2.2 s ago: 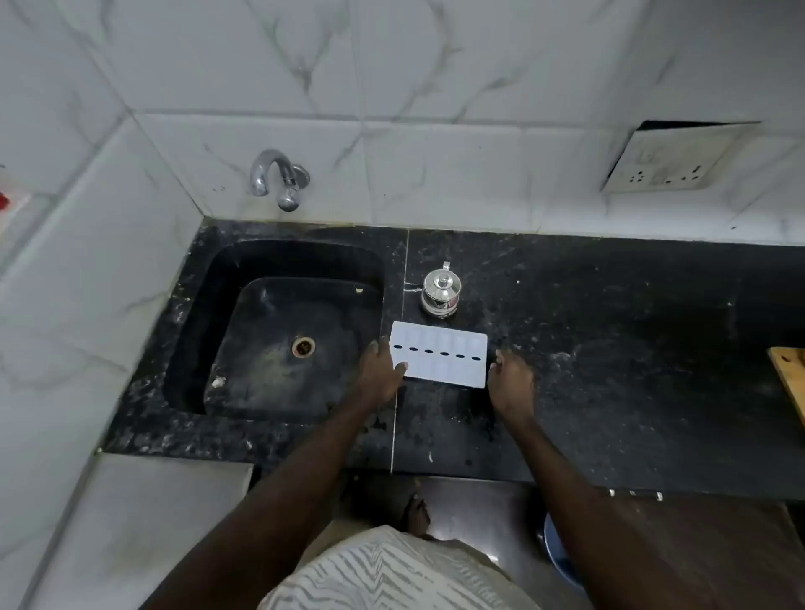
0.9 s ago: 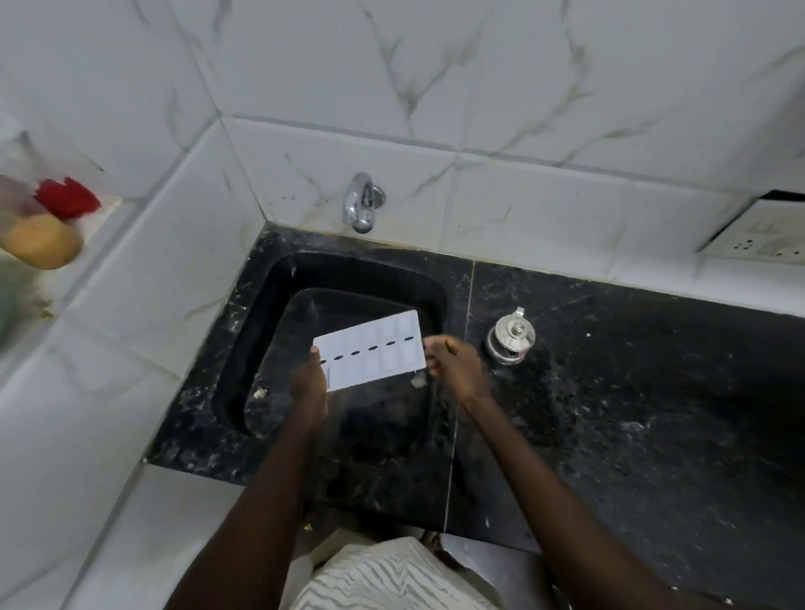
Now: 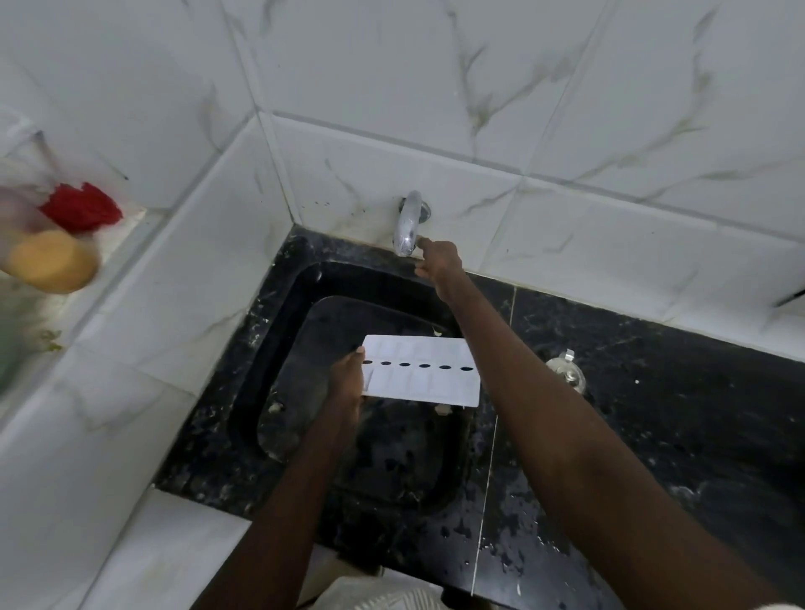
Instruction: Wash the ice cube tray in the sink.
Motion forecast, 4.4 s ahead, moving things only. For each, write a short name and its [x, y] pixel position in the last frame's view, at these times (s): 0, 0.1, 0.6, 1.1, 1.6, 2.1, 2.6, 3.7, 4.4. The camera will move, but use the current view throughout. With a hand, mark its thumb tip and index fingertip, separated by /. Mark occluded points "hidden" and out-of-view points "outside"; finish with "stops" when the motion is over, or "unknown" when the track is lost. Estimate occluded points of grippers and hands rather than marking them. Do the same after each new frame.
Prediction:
white ice cube tray: [421, 369] [429, 371] [431, 350] [440, 337] [443, 334] [439, 352] [439, 354] [424, 342] [415, 337]
left hand: [363, 352]/[372, 359] [372, 353]/[383, 360] [379, 335]/[391, 343] [385, 320]/[395, 327] [387, 319]/[396, 323] [380, 334]/[388, 340] [380, 333]/[390, 340] [363, 333]/[374, 336] [356, 325]/[368, 331]
right hand: [415, 243]/[415, 256] [405, 240]/[406, 252] [407, 241]/[411, 248] [406, 241]/[413, 250] [414, 232]/[412, 253] [404, 336]/[398, 336] [390, 340]/[385, 339] [387, 334]/[385, 333] [398, 326]/[403, 326]

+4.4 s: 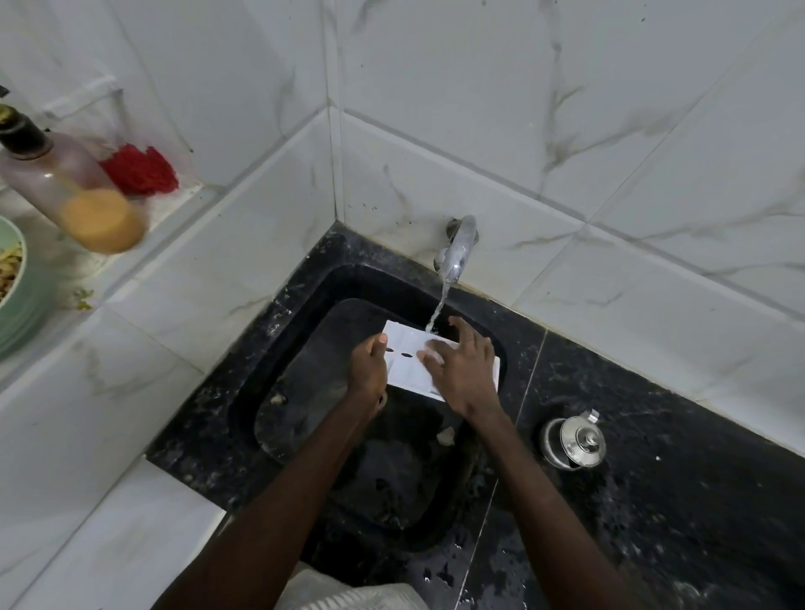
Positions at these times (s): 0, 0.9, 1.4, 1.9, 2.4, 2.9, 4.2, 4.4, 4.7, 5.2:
white ice cube tray: [438, 363] [409, 365] [403, 369] [413, 362] [405, 357] [391, 356] [398, 358] [399, 356] [436, 381] [420, 370]
left hand: [380, 338]/[389, 346] [368, 345]/[371, 354] [376, 349]/[373, 355] [384, 337]/[379, 338] [370, 335]/[367, 336] [354, 331]/[352, 332] [366, 333]/[367, 335] [364, 330]/[366, 332] [373, 337]/[387, 351] [364, 332]/[376, 346]
right hand: [424, 349]/[427, 349] [418, 361]/[429, 359] [411, 374]/[415, 368] [421, 355]/[426, 355] [422, 361]/[427, 357] [429, 359]/[425, 360] [408, 366]/[420, 335] [414, 357]/[438, 329] [383, 346]/[403, 318] [384, 385]/[376, 351]

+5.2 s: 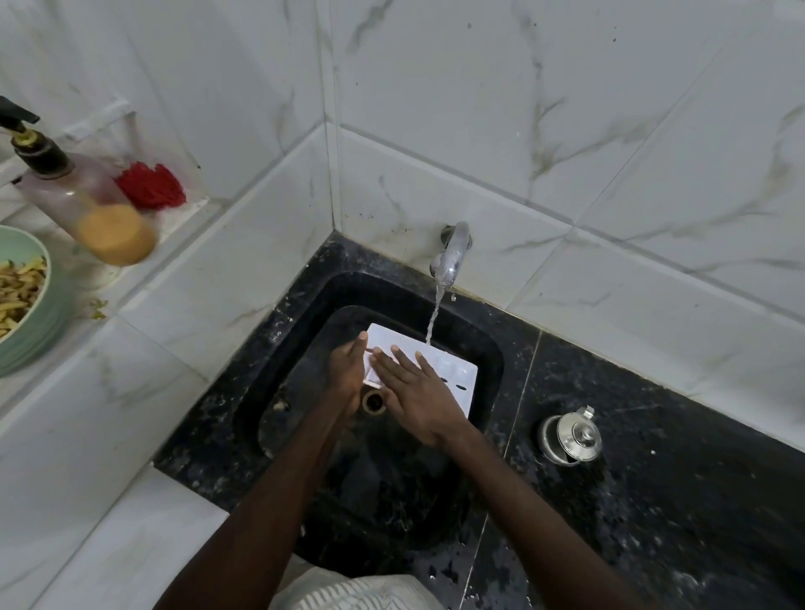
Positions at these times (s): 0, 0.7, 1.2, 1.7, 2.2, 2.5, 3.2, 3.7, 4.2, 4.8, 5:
white ice cube tray: [420, 371] [387, 349] [377, 346] [418, 364] [355, 378] [380, 387] [395, 381] [425, 395] [414, 381] [405, 369] [400, 366]
left hand: [365, 336]/[377, 349] [330, 324]/[340, 335] [318, 322]/[330, 328] [361, 329]/[373, 337] [337, 365]/[343, 367] [369, 368]/[350, 358] [377, 372]/[373, 365] [397, 377]/[402, 362] [393, 353]/[391, 348] [383, 341]/[385, 334] [381, 337]/[382, 331]
right hand: [386, 386]/[377, 354] [392, 378]/[390, 346] [401, 373]/[404, 342] [390, 335]/[411, 315] [374, 407]/[374, 376] [402, 388]/[391, 397] [426, 405]/[418, 375] [433, 356]/[433, 344] [403, 342]/[408, 348] [411, 345]/[417, 337] [407, 349]/[410, 341]

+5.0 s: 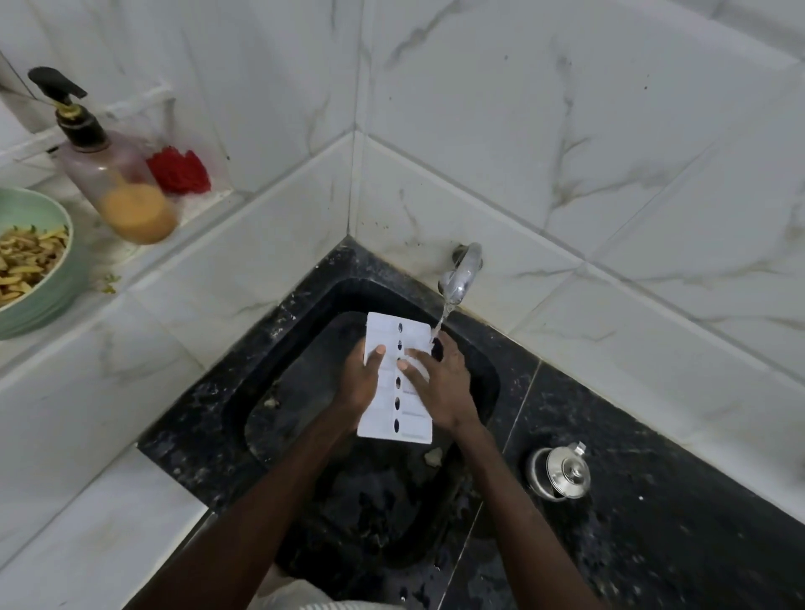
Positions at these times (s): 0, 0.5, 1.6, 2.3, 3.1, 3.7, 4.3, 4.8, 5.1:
white ice cube tray: [398, 377] [404, 384] [397, 382] [391, 373] [407, 356] [387, 347] [378, 334] [384, 351] [410, 365]
left hand: [382, 347]/[384, 341] [385, 355]/[389, 350] [380, 351]/[374, 344] [378, 346]/[363, 341] [403, 343]/[378, 330] [390, 350]/[361, 324] [384, 339]/[356, 314] [388, 338]/[370, 327] [399, 349]/[399, 335]
right hand: [406, 362]/[410, 354] [427, 350]/[433, 343] [419, 371]/[416, 370] [407, 386]/[405, 381] [420, 365]/[426, 355] [417, 377]/[417, 369] [404, 382]/[409, 367] [413, 369]/[428, 342] [403, 327]/[429, 302]

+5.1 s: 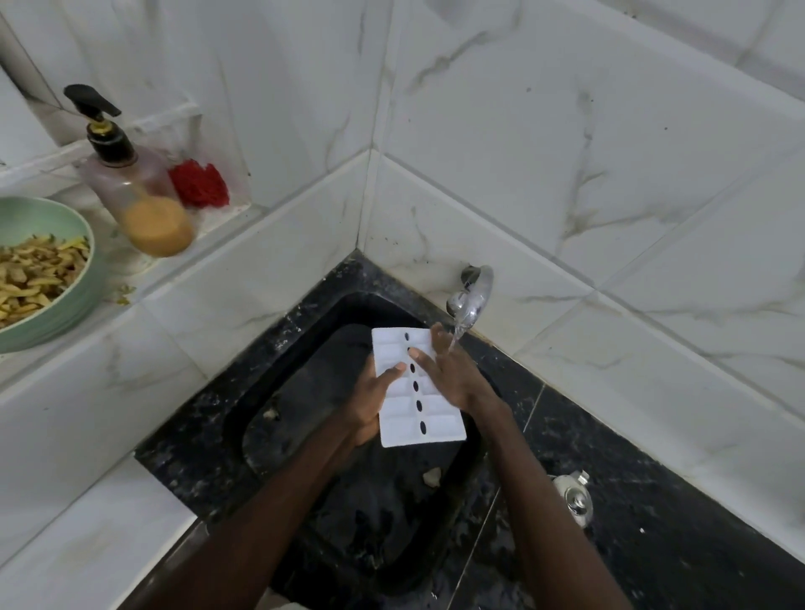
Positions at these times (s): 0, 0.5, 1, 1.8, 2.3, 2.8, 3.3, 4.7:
white ice cube tray: [416, 386] [413, 393] [391, 385] [418, 397] [401, 402] [390, 390] [401, 387] [405, 387]
left hand: [406, 370]/[406, 354] [392, 355]/[406, 359] [367, 352]/[377, 354] [389, 357]/[402, 362] [382, 372]/[382, 376] [387, 379]/[378, 374] [402, 372]/[387, 359] [397, 370]/[373, 347]
right hand: [412, 347]/[437, 322] [407, 361]/[421, 332] [382, 406]/[386, 371] [411, 360]/[428, 337] [412, 428]/[405, 424] [430, 426]/[440, 399] [416, 365]/[422, 339] [447, 385]/[434, 382]

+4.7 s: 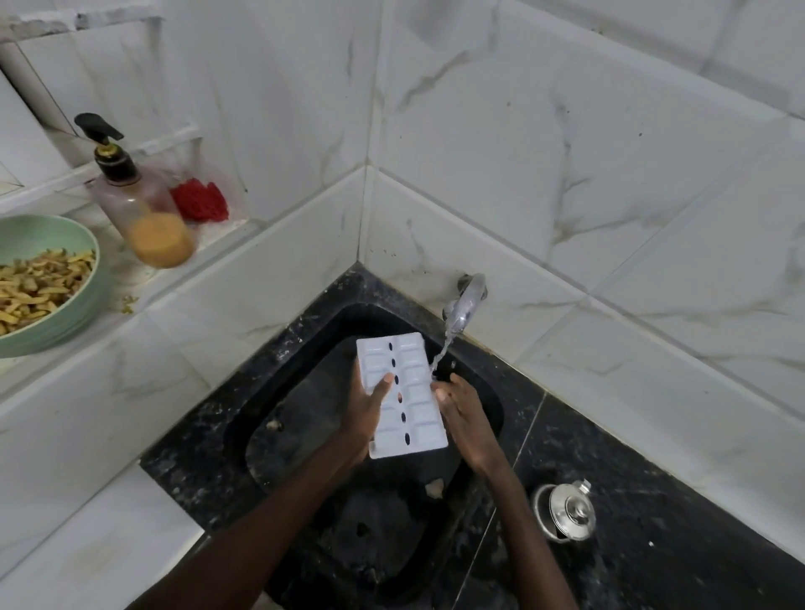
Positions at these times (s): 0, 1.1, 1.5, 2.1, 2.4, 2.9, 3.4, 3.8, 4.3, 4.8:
white ice cube tray: [400, 394] [426, 412] [424, 408] [412, 388] [404, 390] [390, 364] [394, 367] [405, 384] [408, 385] [435, 402]
left hand: [392, 377]/[369, 355] [421, 392]/[398, 366] [409, 377]/[392, 362] [385, 358]/[379, 348] [384, 362]/[369, 351] [362, 345]/[338, 346] [366, 353]/[349, 344] [380, 362]/[362, 352] [383, 360]/[371, 349] [411, 372]/[408, 361]
right hand: [440, 391]/[428, 389] [437, 365]/[439, 349] [422, 370]/[417, 354] [411, 373]/[406, 357] [408, 383]/[401, 372] [440, 408]/[424, 391] [453, 396]/[449, 372] [427, 393]/[427, 362] [434, 412]/[434, 377] [434, 381]/[447, 352]

